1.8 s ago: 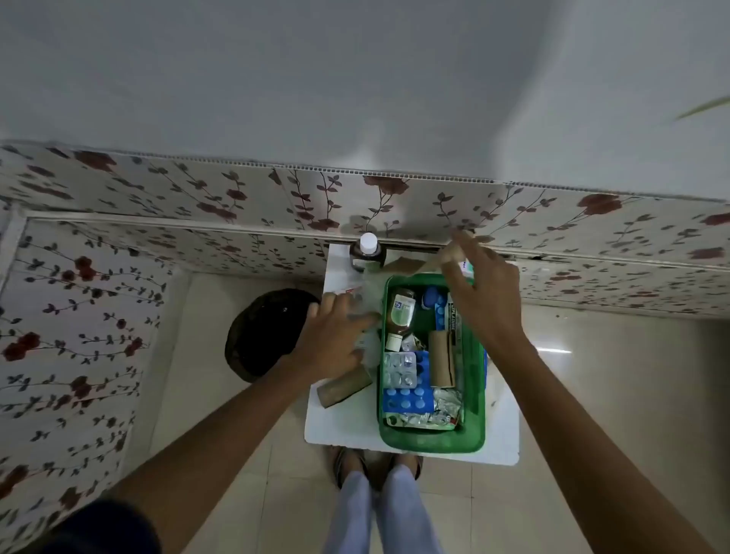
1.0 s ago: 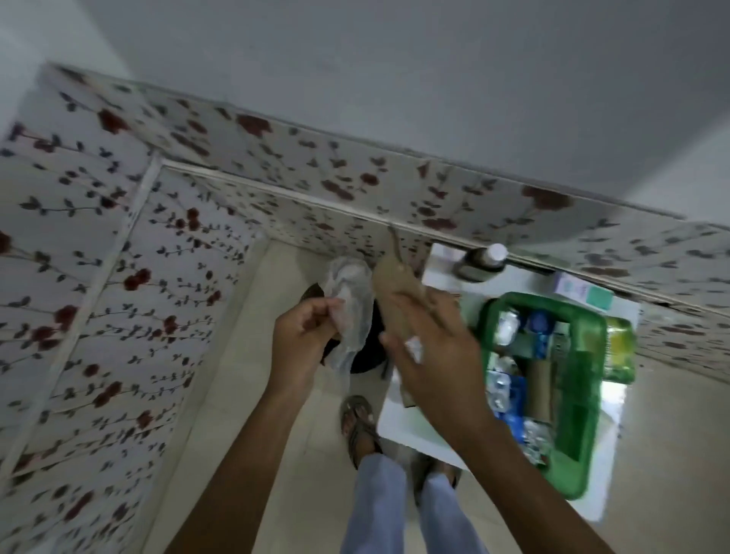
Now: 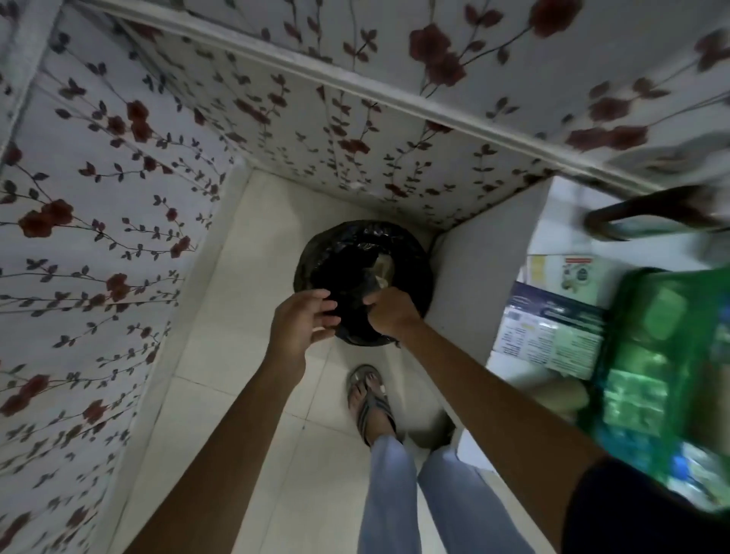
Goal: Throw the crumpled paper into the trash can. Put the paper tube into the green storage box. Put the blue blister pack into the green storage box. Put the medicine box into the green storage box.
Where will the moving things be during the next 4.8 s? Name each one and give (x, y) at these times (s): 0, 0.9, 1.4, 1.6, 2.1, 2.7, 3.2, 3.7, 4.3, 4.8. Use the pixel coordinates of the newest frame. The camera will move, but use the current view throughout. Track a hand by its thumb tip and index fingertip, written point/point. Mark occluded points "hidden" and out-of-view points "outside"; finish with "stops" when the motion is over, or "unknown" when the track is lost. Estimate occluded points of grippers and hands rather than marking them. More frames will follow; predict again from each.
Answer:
brown paper tube: (557, 397) (675, 421) outside outside (716, 401) outside stops
brown paper tube: (690, 399) (690, 399) (690, 399) (690, 399) outside outside stops
white and navy dressing box: (550, 331) (550, 331) (550, 331) (550, 331) (550, 331) (550, 331) (569, 330) (650, 370) outside outside
left hand: (319, 300)/(331, 293) (546, 442)/(540, 408) outside outside (714, 433)/outside (689, 350)/(701, 304) (559, 356)/(568, 294) (655, 345)/(655, 316) outside (710, 451)/(729, 402)
right hand: (374, 305)/(367, 298) outside outside outside outside outside outside outside outside (723, 466)/outside

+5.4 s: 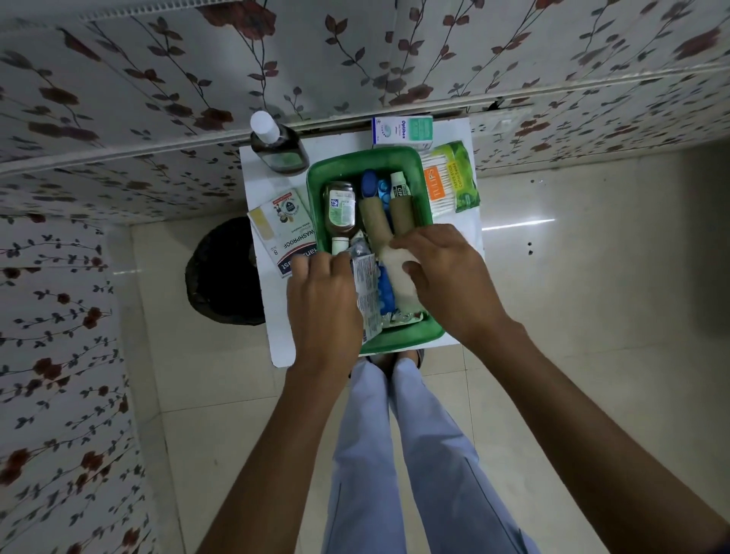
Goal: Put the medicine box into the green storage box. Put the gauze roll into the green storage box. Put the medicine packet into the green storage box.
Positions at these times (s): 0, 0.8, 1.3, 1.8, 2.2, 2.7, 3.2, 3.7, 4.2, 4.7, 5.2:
white and navy dressing box: (366, 291) (345, 283) (341, 292) (348, 298) (380, 279) (362, 316) (379, 303) (379, 303) (379, 303) hidden hidden
white gauze roll: (400, 278) (396, 267) (393, 259) (382, 203) (381, 196) stops
green cotton swab packet: (449, 179) (449, 179) (449, 179) (449, 179) (449, 179) (449, 179) (449, 179) (444, 166) (380, 285) (382, 310) (369, 305)
white Hansaplast packet: (284, 230) (284, 230) (284, 230) (284, 230) (284, 230) (284, 230) (296, 226) (271, 235) (245, 233) (313, 247) (398, 292)
left hand: (344, 305)/(341, 269) (316, 251)/(311, 240) (310, 246)/(317, 236) (325, 243)/(332, 237) (352, 247)/(353, 236) (289, 262)/(295, 243) (307, 242)/(274, 194) (257, 215)/(243, 214) (213, 227)/(203, 222) (281, 240)/(279, 233) (378, 277)/(349, 262)
right hand: (415, 267)/(397, 246) (411, 293)/(399, 269) (399, 236)/(388, 228) (405, 187)/(384, 172) (404, 246)/(389, 240) (374, 277)/(336, 261) (438, 159)/(424, 145) (423, 189)/(474, 163) (396, 280)/(370, 240) (406, 288)/(377, 282) (462, 187)/(446, 182)

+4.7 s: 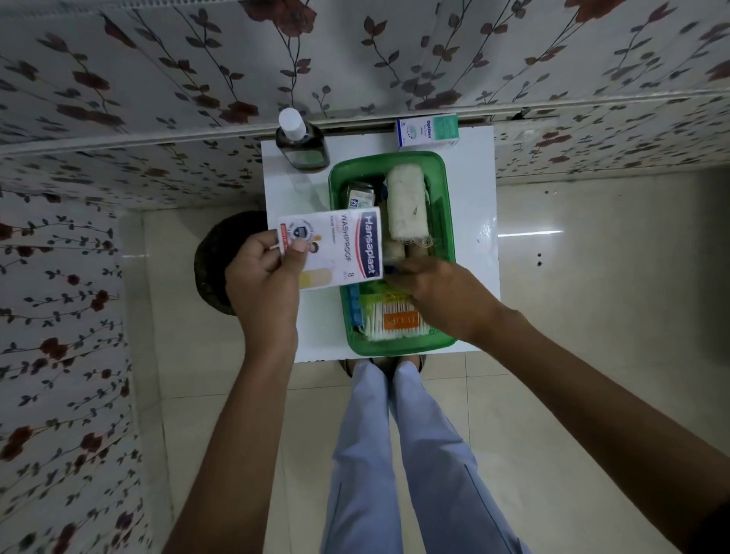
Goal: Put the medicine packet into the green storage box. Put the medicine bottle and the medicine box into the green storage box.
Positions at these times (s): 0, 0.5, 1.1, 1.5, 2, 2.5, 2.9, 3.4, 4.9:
green cotton swab packet: (395, 314) (381, 307) (367, 300) (367, 300) (367, 300) hidden hidden hidden hidden
white Hansaplast packet: (331, 247) (415, 295) (403, 297) stops
brown medicine bottle with white cap: (301, 140) (301, 140) (301, 140) (300, 139) (274, 136) (373, 225) (372, 228) (366, 233) (366, 233)
small white and green medicine box: (428, 130) (428, 130) (428, 130) (421, 136) (467, 124) (435, 147) (424, 183) (391, 205) (311, 197)
green storage box: (392, 254) (392, 254) (392, 254) (392, 254) (392, 254) (392, 254) (392, 254) (392, 254) (357, 246)
left hand: (302, 238)/(300, 232) (394, 281)/(366, 264) (311, 177)/(270, 157) (330, 151)/(282, 124) (289, 144)/(256, 119) (361, 220)/(358, 188) (368, 256)/(359, 216) (357, 247)/(349, 213) (294, 218)/(302, 221)
right hand: (420, 293)/(391, 285) (485, 196)/(468, 191) (418, 150)/(448, 119) (426, 153)/(442, 123) (454, 156)/(484, 127) (426, 177)/(459, 143) (418, 210)/(446, 175) (388, 218)/(417, 198) (435, 254)/(446, 244)

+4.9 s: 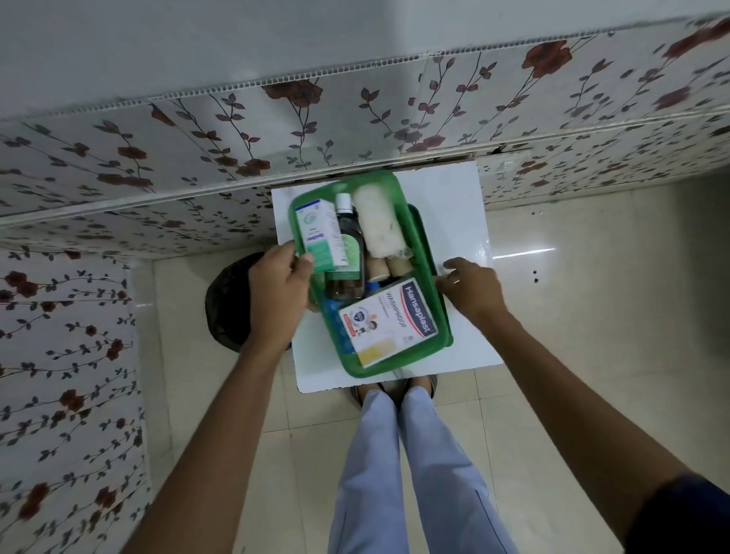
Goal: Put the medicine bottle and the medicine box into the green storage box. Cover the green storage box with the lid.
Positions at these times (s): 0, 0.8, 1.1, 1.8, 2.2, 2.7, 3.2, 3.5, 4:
green storage box: (367, 274) (379, 279) (378, 276) (388, 276) (397, 277) (397, 277) (395, 290) stops
green lid with yellow label: (429, 268) (413, 250) (400, 260) (387, 270) (396, 273) (397, 273) (395, 286) stops
left hand: (309, 253)/(315, 255) (333, 254)/(334, 247) (323, 247)/(312, 224) (340, 248)/(336, 239) (352, 243)/(344, 230) (344, 201)/(336, 206) (353, 275)/(347, 282) (372, 340)/(355, 341) (367, 343)/(356, 345)
right hand: (437, 276)/(445, 266) (379, 286)/(405, 245) (405, 261)/(417, 217) (405, 230)/(423, 197) (417, 227)/(430, 214) (419, 174)/(422, 187) (432, 267)/(442, 272) (434, 344)/(449, 326) (439, 344)/(453, 336)

